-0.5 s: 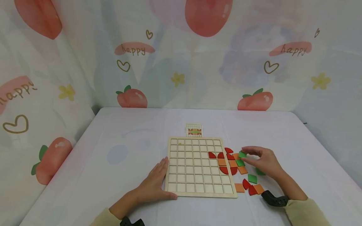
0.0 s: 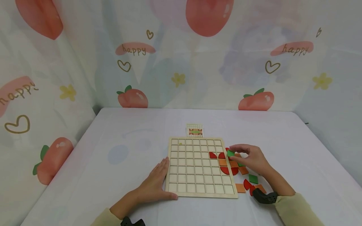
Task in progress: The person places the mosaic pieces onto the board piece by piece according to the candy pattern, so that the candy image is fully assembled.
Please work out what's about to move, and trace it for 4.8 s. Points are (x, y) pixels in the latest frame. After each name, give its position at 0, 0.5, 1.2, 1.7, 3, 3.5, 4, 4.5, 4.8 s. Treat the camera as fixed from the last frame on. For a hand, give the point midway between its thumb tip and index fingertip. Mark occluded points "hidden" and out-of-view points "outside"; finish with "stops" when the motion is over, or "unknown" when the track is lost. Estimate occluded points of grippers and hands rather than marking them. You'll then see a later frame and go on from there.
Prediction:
green square mosaic piece: (230, 153) (220, 154) (215, 157) (214, 161) stops
right hand: (235, 153) (226, 153) (220, 156) (219, 160) (219, 161) (222, 160) (231, 157) (237, 155) (237, 155)

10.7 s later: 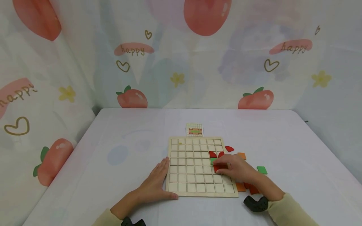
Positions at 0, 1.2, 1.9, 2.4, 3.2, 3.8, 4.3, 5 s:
orange square mosaic piece: (242, 156) (242, 156) (242, 156) (242, 156) (242, 155) (242, 154) (231, 151) (219, 150)
right hand: (220, 168) (219, 168) (231, 157) (241, 153) (247, 154) (247, 153) (237, 150) (224, 149)

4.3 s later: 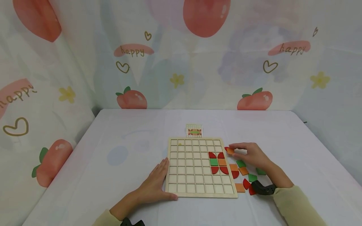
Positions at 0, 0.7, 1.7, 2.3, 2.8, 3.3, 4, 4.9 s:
orange square mosaic piece: (230, 151) (218, 151) (205, 153) stops
right hand: (237, 150) (224, 150) (211, 152) (210, 154) (210, 154) (211, 154) (223, 154) (238, 158)

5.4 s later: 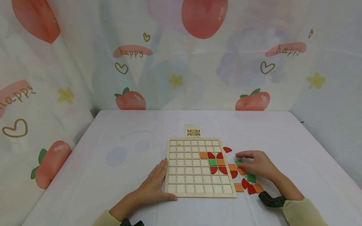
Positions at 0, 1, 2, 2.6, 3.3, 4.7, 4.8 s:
green square mosaic piece: (239, 162) (239, 161) (236, 158) (220, 158) (207, 161) (204, 163) (204, 162)
right hand: (241, 159) (242, 159) (243, 157) (226, 156) (214, 160) (211, 162) (211, 162)

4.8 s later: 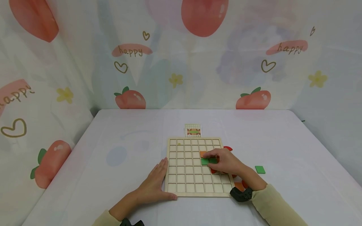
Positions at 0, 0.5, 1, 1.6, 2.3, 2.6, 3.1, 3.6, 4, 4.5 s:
orange square mosaic piece: (243, 171) (243, 171) (243, 171) (243, 171) (243, 171) (244, 171) (243, 170) (242, 169) (235, 168) (227, 166)
right hand: (211, 161) (212, 160) (223, 161) (237, 164) (245, 168) (246, 170) (247, 169) (246, 167) (239, 167) (231, 165)

